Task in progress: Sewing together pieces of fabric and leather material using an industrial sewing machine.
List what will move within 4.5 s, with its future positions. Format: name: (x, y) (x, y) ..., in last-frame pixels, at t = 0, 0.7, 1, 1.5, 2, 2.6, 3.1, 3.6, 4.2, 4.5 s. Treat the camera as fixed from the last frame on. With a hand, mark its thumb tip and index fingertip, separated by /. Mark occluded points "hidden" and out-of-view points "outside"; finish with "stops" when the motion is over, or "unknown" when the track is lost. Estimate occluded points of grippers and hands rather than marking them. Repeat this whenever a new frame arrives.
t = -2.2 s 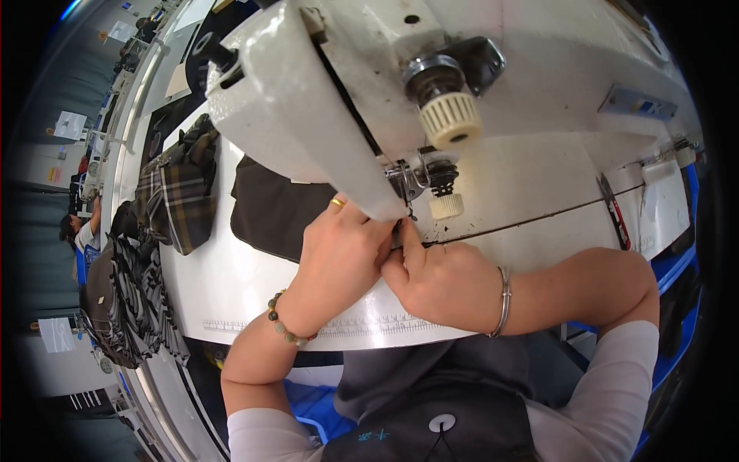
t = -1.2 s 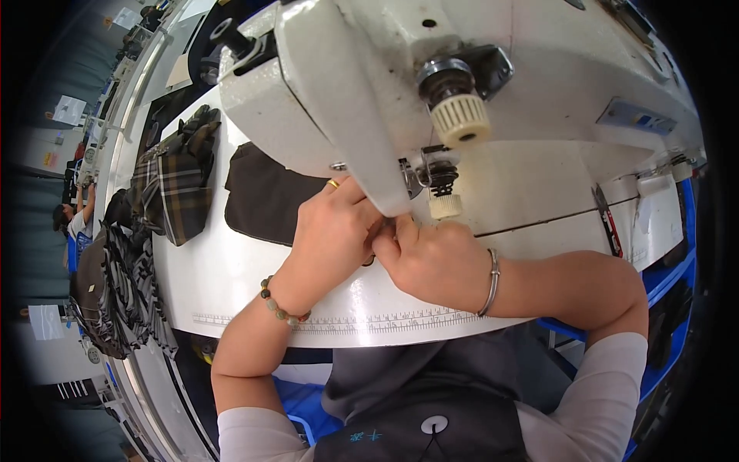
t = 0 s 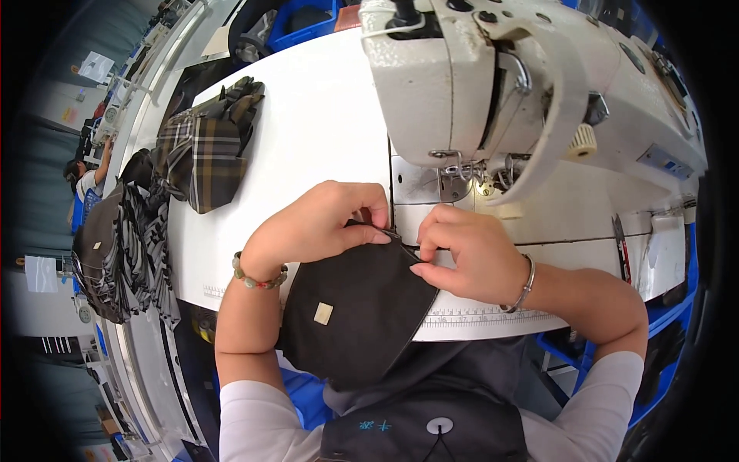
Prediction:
dark fabric panel assembly with sticker: (356, 307) (364, 308) (366, 307) (374, 300) (359, 303) (305, 214) (306, 187) (320, 176) stops
left hand: (379, 241)/(376, 222) (397, 265)/(401, 254) (394, 263)/(391, 251) (407, 257)/(406, 247) (388, 260)/(395, 257) (408, 210)/(418, 182) (415, 179)/(416, 171) (420, 186)/(413, 181) (430, 189)/(417, 183) (430, 188)/(411, 183)
right hand: (422, 271)/(436, 260) (418, 273)/(427, 261) (419, 267)/(428, 263) (419, 256)/(431, 250) (433, 258)/(392, 250) (428, 238)/(425, 225) (436, 214)/(431, 194) (449, 234)/(438, 198) (453, 240)/(446, 213) (455, 240)/(441, 205)

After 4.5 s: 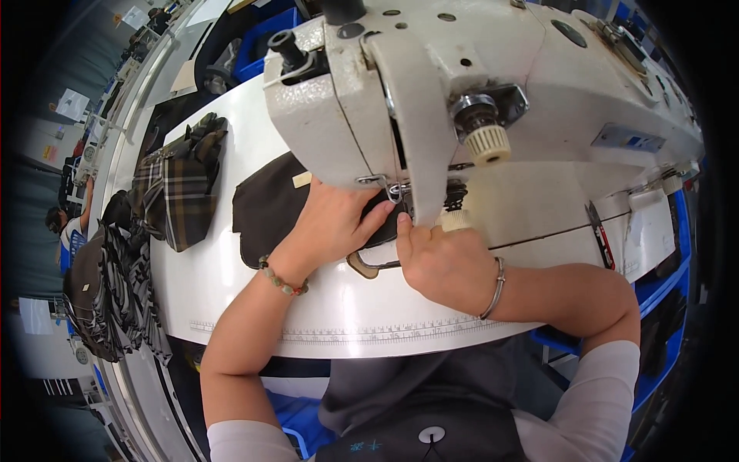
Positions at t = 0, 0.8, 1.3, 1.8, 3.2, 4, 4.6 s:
dark fabric panel assembly with sticker: (284, 206) (288, 205) (306, 221) (346, 253) (365, 235) (347, 194) (295, 215)
left hand: (392, 206)/(372, 204) (378, 222)/(389, 204) (384, 242)/(388, 216) (397, 367)/(391, 304) (380, 269)/(389, 229) (373, 229)/(383, 208) (380, 243)/(389, 214)
right hand: (422, 254)/(404, 222) (420, 258)/(400, 228) (418, 259)/(415, 245) (435, 273)/(428, 259) (423, 311)/(418, 277) (421, 302)/(413, 276) (422, 302)/(412, 277)

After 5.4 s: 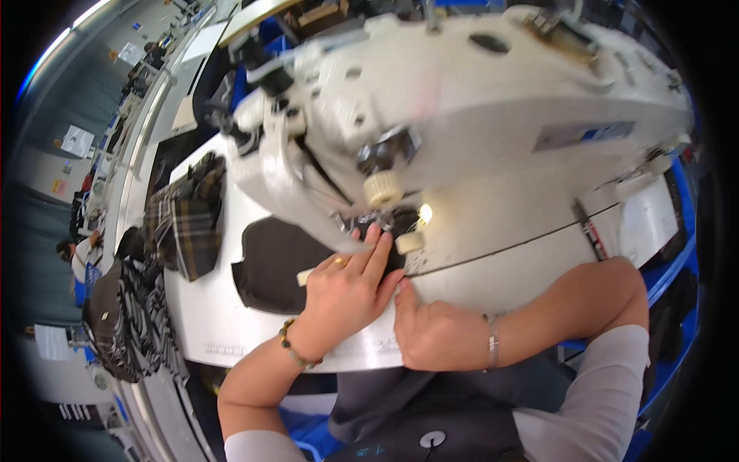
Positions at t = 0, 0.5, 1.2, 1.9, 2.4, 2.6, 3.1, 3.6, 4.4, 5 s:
dark fabric panel assembly with sticker: (294, 263) (295, 299) (608, 325) (647, 332) (648, 374) stops
plaid fabric panel: (185, 229) (185, 229) (185, 229) (185, 229) (185, 229) (185, 229) (185, 229) (182, 232) (321, 308) (308, 305)
left hand: (396, 273)/(384, 239) (348, 311)/(343, 291) (336, 332)/(328, 310) (350, 337)/(341, 313) (356, 335)/(344, 312) (359, 337)/(350, 315) (212, 267)/(203, 252) (191, 239)/(185, 244) (326, 323)/(305, 280) (307, 319)/(290, 278)
right hand: (419, 324)/(407, 297) (410, 316)/(416, 296) (637, 321)/(640, 305) (620, 349)/(646, 338) (537, 267)/(548, 269) (411, 311)/(432, 305) (381, 322)/(406, 312) (379, 324)/(404, 315) (358, 323)/(342, 272) (367, 301)/(359, 297)

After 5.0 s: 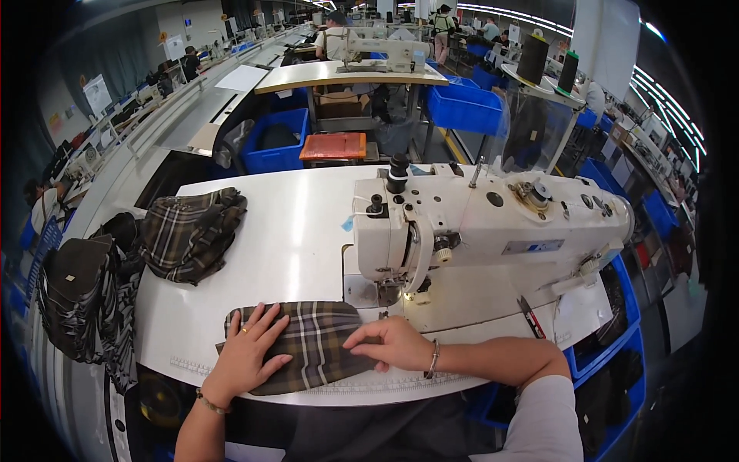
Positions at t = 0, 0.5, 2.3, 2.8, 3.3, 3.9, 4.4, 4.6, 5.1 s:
plaid fabric panel: (300, 344) (297, 342) (297, 345) (343, 311) (334, 332) (341, 333) (342, 326) (341, 327) (387, 369)
dark fabric panel with sticker: (75, 271) (75, 271) (200, 286) (297, 364) (290, 392) (321, 396) (319, 391) (319, 391) (323, 396)
left hand: (291, 358)/(285, 319) (256, 341)/(250, 315) (206, 310)/(205, 304) (327, 346)/(318, 315) (311, 378)/(316, 351) (334, 351)/(324, 344) (340, 340)/(316, 342) (339, 343)/(315, 343) (345, 348)/(346, 342)
right hand: (354, 351)/(345, 348) (349, 364)/(344, 348) (356, 341)/(350, 343) (351, 348)/(361, 350) (358, 375)/(353, 370) (362, 352)/(374, 347) (365, 341)/(385, 339) (365, 343)/(384, 340) (361, 343)/(375, 340)

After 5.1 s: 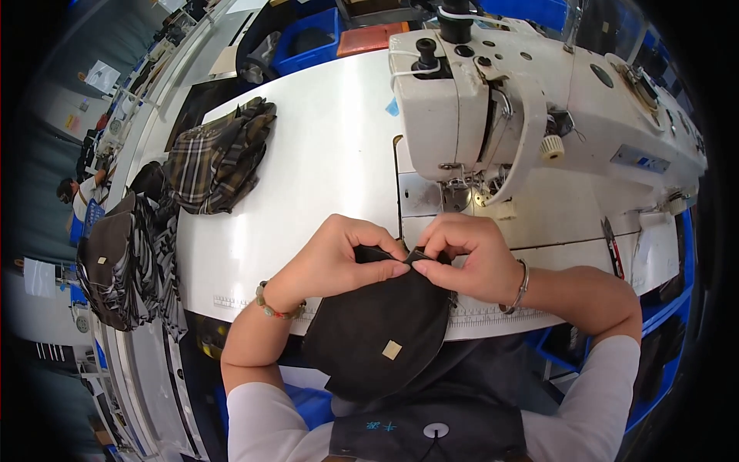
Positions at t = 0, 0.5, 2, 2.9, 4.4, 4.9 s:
plaid fabric panel: (450, 300) (449, 297) (376, 326) (371, 262) (401, 250) (403, 256)
dark fabric panel with sticker: (375, 329) (377, 331) (331, 292) (357, 226) (326, 203) (329, 202)
left hand: (401, 273)/(402, 264) (405, 273)/(403, 264) (384, 230)/(380, 227) (431, 173)/(446, 156) (412, 209)/(421, 195) (422, 216)/(427, 203)
right hand: (420, 266)/(438, 262) (418, 266)/(433, 264) (423, 283)/(396, 278) (455, 242)/(438, 211) (451, 255)/(439, 232) (448, 260)/(440, 238)

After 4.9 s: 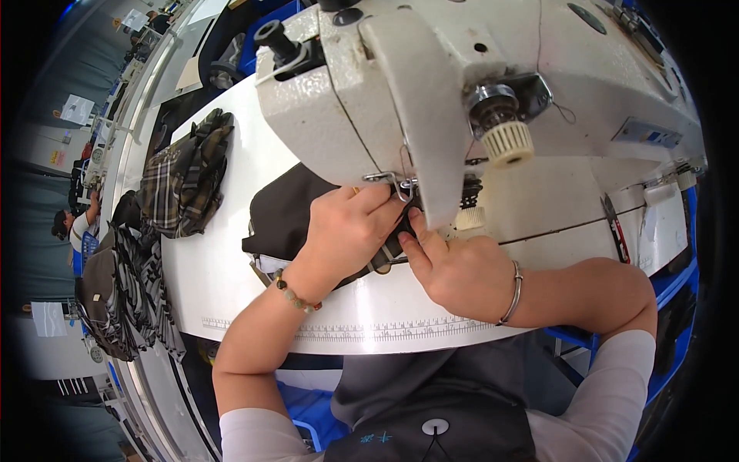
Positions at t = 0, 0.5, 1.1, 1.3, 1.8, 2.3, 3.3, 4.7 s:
plaid fabric panel: (375, 260) (330, 273) (276, 288) (276, 289) (323, 308) (373, 324) (381, 315) hidden
dark fabric panel with sticker: (289, 214) (291, 233) (293, 228) (293, 228) (291, 226) (341, 229) (333, 211) (349, 244)
left hand: (393, 214)/(396, 199) (389, 239)/(405, 221) (389, 228)/(401, 212) (388, 227)/(402, 209) (387, 220)/(402, 197) (379, 261)/(399, 224) (391, 252)/(405, 210) (395, 286)/(415, 244)
right hand: (426, 259)/(414, 237) (425, 267)/(417, 247) (429, 258)/(422, 237) (431, 256)/(418, 227) (431, 251)/(416, 222) (411, 286)/(405, 250) (416, 279)/(416, 253) (418, 309)/(424, 291)

